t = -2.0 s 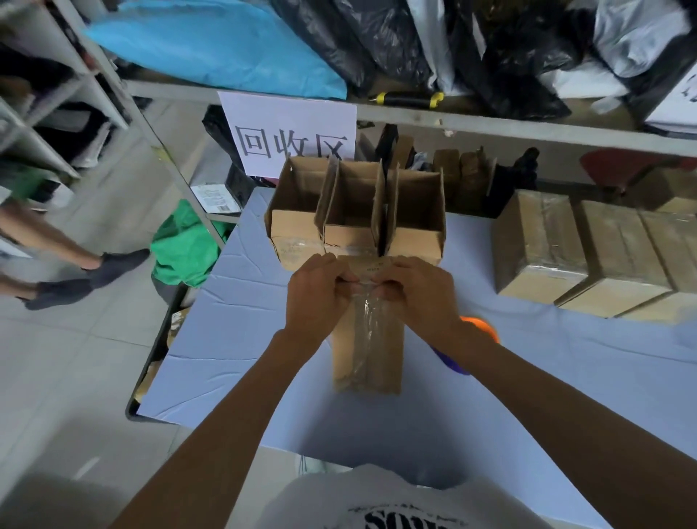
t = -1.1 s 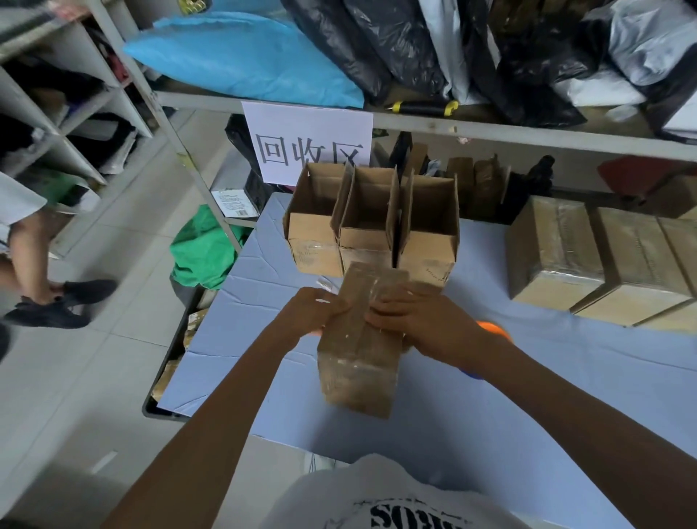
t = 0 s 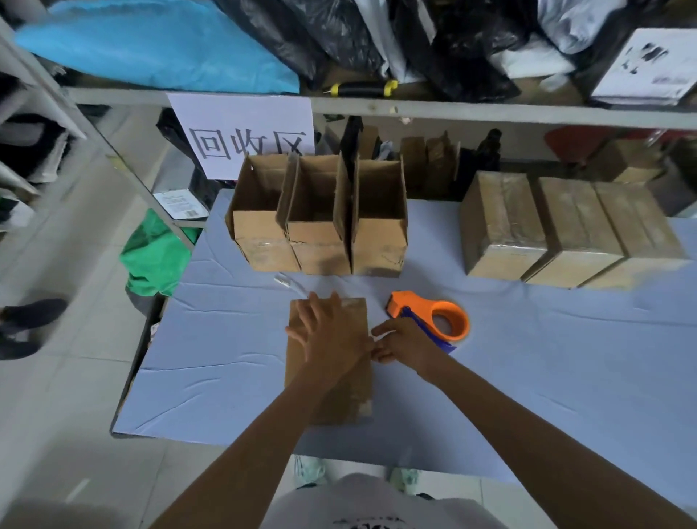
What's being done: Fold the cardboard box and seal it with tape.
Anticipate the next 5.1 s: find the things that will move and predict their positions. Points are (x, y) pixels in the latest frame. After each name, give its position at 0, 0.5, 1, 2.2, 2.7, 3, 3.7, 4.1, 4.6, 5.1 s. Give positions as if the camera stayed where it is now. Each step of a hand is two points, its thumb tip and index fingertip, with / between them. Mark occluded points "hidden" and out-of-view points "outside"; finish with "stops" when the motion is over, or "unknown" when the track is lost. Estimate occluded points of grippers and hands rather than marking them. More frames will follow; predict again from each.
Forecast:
small cardboard box: (329, 362) (319, 352) (319, 358) (319, 358) (319, 358) (319, 358) (319, 358) (319, 358) (321, 356) (347, 357)
orange and blue tape dispenser: (429, 319) (425, 309) (414, 277) (387, 280) (413, 293) (415, 287) (412, 290) (411, 289) (407, 294) (416, 286)
left hand: (375, 332)/(333, 289) (357, 343)/(333, 288) (363, 285)/(375, 277) (341, 278)/(347, 280) (336, 298)/(343, 309) (340, 289)/(345, 290) (342, 292)/(342, 293) (345, 292)/(341, 293) (359, 297)/(331, 261) (375, 318)/(347, 304)
right hand: (380, 350)/(373, 343) (423, 328)/(435, 316) (409, 310)/(411, 284) (388, 317)/(399, 268) (412, 334)/(421, 291) (411, 325)/(422, 282) (409, 322)/(421, 283) (408, 321)/(420, 285) (403, 326)/(414, 292) (399, 312)/(413, 278)

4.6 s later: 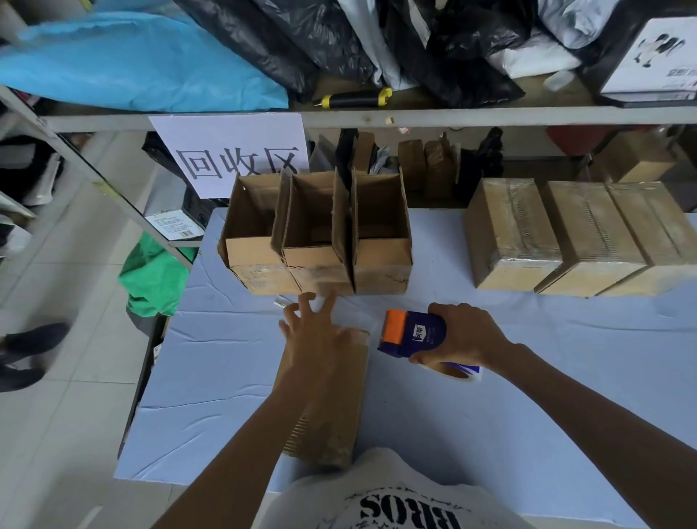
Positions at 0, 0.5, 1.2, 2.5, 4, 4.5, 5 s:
small cardboard box: (327, 395) (355, 395) (333, 394) (321, 386) (343, 396) (337, 395) (333, 394)
orange and blue tape dispenser: (417, 336) (424, 333) (380, 325) (432, 362) (407, 342) (447, 349) (463, 359)
left hand: (364, 326)/(332, 287) (382, 350)/(351, 333) (345, 336)/(330, 308) (329, 331)/(325, 325) (382, 371)/(324, 312) (354, 340)/(310, 315) (323, 334)/(314, 314)
right hand: (413, 357)/(422, 316) (408, 347)/(421, 305) (361, 329)/(382, 288) (420, 377)/(432, 328) (395, 361)/(411, 323) (452, 368)/(447, 329) (368, 330)/(371, 331)

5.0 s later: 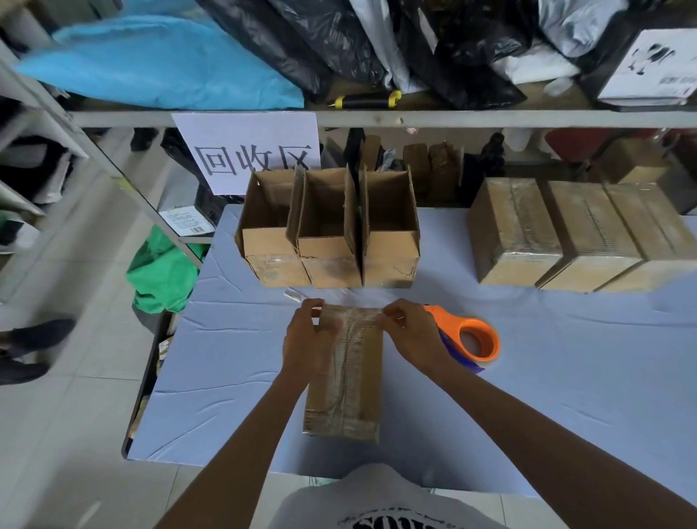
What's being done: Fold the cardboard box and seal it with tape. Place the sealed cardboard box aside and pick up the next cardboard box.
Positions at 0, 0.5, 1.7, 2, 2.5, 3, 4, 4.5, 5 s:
small cardboard box: (345, 373) (372, 332) (373, 331) (374, 330) (372, 328) (371, 333) (464, 232) (454, 237) (457, 235)
left hand: (335, 318)/(326, 301) (354, 309)/(341, 284) (357, 291)/(351, 283) (355, 286)/(347, 284) (338, 284)/(346, 282) (377, 338)/(349, 317) (474, 234)/(455, 207) (455, 226)/(442, 225) (447, 205)/(444, 184)
right hand: (378, 316)/(381, 317) (402, 293)/(399, 285) (385, 291)/(381, 284) (383, 294)/(379, 282) (390, 289)/(382, 274) (408, 356)/(405, 318) (496, 223)/(501, 212) (483, 214)/(485, 207) (474, 227)/(483, 209)

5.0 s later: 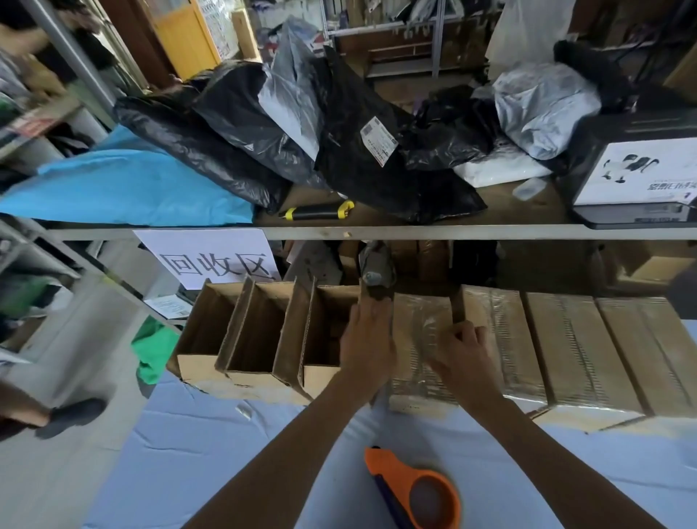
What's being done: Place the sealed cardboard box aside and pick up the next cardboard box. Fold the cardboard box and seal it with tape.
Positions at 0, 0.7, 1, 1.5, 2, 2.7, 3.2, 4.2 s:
orange and blue tape dispenser: (414, 490) (414, 490) (414, 490) (414, 490) (414, 490) (414, 490) (400, 488) (333, 440)
small cardboard box: (330, 338) (305, 400) (256, 432) (233, 495) (246, 489) (245, 497) (271, 499) (292, 519)
left hand: (394, 334)/(390, 309) (307, 434)/(315, 412) (202, 495)/(162, 422) outside/(181, 475) (197, 495)/(201, 477) (204, 478)/(198, 462) (221, 476)/(218, 455) (250, 481)/(246, 458)
right hand: (429, 355)/(443, 331) (330, 362)/(349, 326) (323, 430)/(337, 397) (272, 497)/(290, 479) (271, 512)/(296, 480) (281, 498)/(289, 480) (360, 493)/(376, 481) outside/(310, 455)

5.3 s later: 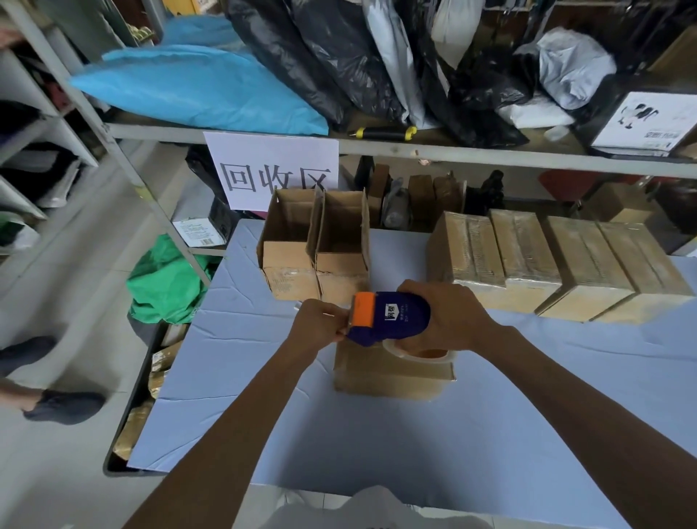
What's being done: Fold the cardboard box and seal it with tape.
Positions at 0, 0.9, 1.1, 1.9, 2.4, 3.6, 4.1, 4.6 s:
orange and blue tape dispenser: (392, 320) (399, 326) (397, 327) (389, 328) (391, 328) (425, 333) (438, 342) (409, 341)
small cardboard box: (392, 365) (392, 365) (392, 365) (392, 365) (391, 361) (369, 360) (375, 361) (340, 360)
left hand: (342, 325)/(350, 321) (325, 325)/(323, 336) (325, 329)/(323, 337) (336, 332)/(333, 330) (348, 322)/(344, 329) (315, 344)/(327, 340) (335, 340)/(337, 331) (356, 347)/(364, 335)
right hand: (393, 343)/(393, 292) (399, 352)/(392, 299) (397, 349)/(391, 298) (388, 349)/(389, 303) (387, 349)/(390, 302) (426, 363)/(416, 309) (439, 370)/(431, 323) (407, 369)/(402, 319)

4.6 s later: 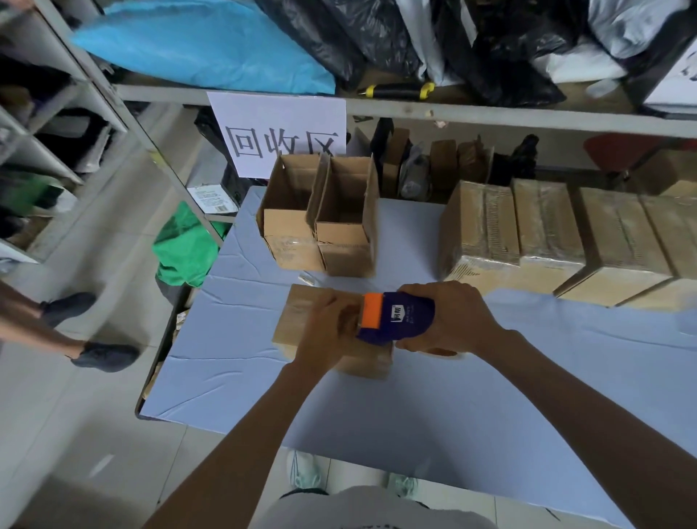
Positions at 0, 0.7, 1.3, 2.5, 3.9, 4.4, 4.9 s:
orange and blue tape dispenser: (400, 317) (464, 333) (418, 330) (451, 335) (451, 335) (449, 330) (425, 283)
small cardboard box: (332, 332) (334, 328) (333, 328) (334, 330) (323, 355) stops
left hand: (350, 321)/(359, 309) (358, 318)/(361, 315) (372, 325)/(368, 316) (287, 310)/(281, 295) (364, 363)/(339, 295) (366, 362)/(347, 299) (359, 288)/(378, 275)
right hand: (397, 346)/(397, 294) (466, 366)/(457, 312) (423, 352)/(431, 318) (393, 325)/(393, 322) (381, 339)/(389, 310) (444, 349)/(454, 338) (426, 318)/(433, 307)

